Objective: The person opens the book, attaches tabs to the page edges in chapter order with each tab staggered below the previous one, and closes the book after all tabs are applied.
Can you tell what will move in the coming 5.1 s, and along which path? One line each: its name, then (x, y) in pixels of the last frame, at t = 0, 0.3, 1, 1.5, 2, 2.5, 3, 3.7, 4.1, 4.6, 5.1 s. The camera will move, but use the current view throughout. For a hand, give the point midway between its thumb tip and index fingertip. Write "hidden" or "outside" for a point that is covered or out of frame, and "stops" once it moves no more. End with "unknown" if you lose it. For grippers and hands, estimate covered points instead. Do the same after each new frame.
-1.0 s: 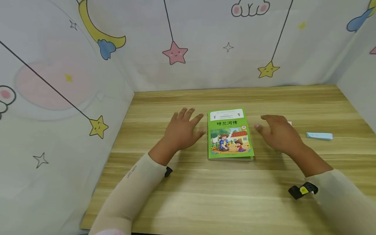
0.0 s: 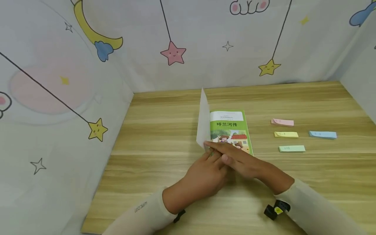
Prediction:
green-covered children's book: (228, 134) (212, 134) stops
pink sticky tab: (283, 122) (283, 122) (283, 122) (283, 122) (283, 122) (283, 122) (273, 120) (271, 120) (268, 119) (248, 112) (242, 110)
left hand: (223, 168) (215, 167) (213, 163) (199, 160) (210, 158) (213, 159) stops
right hand: (211, 148) (221, 142) (221, 142) (224, 145) (223, 148) (255, 125) (270, 119) (270, 121) (267, 118) (246, 111) (239, 110)

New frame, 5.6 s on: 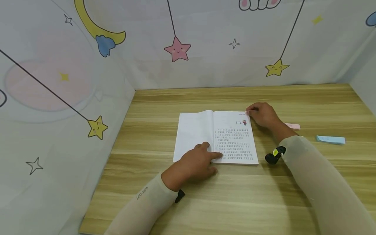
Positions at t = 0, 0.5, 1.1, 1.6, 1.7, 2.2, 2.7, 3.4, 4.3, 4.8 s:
pink sticky tab: (250, 112) (250, 113) (250, 114) (176, 116) stops
left hand: (216, 162) (216, 162) (216, 162) (216, 163) (215, 161) (216, 157) (216, 150) (216, 156) (205, 132) (216, 151)
right hand: (243, 111) (243, 112) (242, 113) (244, 122) (243, 137) (244, 156) (238, 148) (243, 161) (247, 138) (239, 142)

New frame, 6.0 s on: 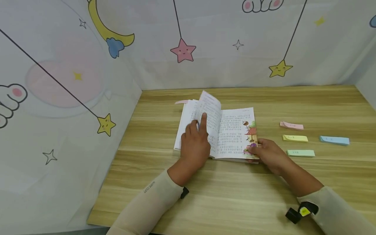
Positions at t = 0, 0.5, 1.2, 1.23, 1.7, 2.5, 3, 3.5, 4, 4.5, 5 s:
left hand: (203, 126) (210, 133) (203, 129) (203, 129) (211, 139) (211, 140) (207, 137) (204, 132) (211, 140) stops
right hand: (243, 145) (239, 138) (227, 138) (230, 138) (237, 140) (232, 142) (246, 141) (235, 141) (228, 148) (248, 143) (233, 146)

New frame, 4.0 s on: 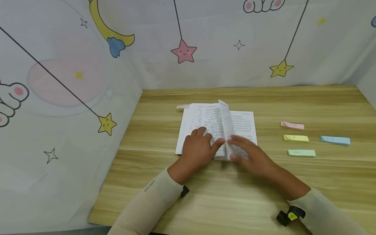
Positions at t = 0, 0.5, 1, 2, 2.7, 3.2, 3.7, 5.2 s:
left hand: (212, 140) (209, 137) (209, 139) (209, 133) (207, 138) (211, 135) (205, 133) (216, 139)
right hand: (229, 148) (249, 143) (234, 146) (248, 140) (241, 141) (232, 143) (246, 141) (233, 140)

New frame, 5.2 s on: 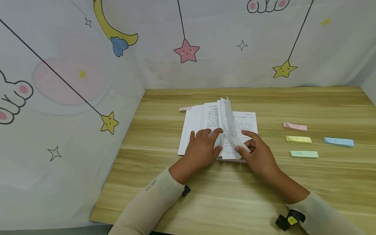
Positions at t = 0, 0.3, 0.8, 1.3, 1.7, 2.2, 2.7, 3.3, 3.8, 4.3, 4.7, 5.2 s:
left hand: (218, 139) (218, 142) (215, 139) (214, 137) (212, 138) (205, 123) (207, 126) (213, 145) (206, 138) (213, 144) (214, 148) (216, 154)
right hand: (235, 140) (245, 137) (249, 140) (221, 157) (219, 159) (236, 143) (253, 137) (242, 140) (241, 141) (242, 145) (242, 146) (245, 148)

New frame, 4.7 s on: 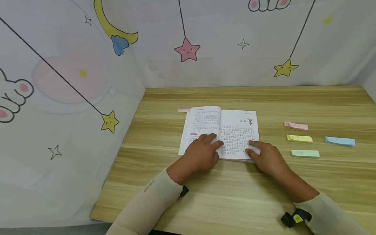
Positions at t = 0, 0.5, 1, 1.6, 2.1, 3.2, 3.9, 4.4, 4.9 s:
left hand: (214, 147) (217, 154) stops
right hand: (243, 145) (246, 148) (290, 135) (286, 136) stops

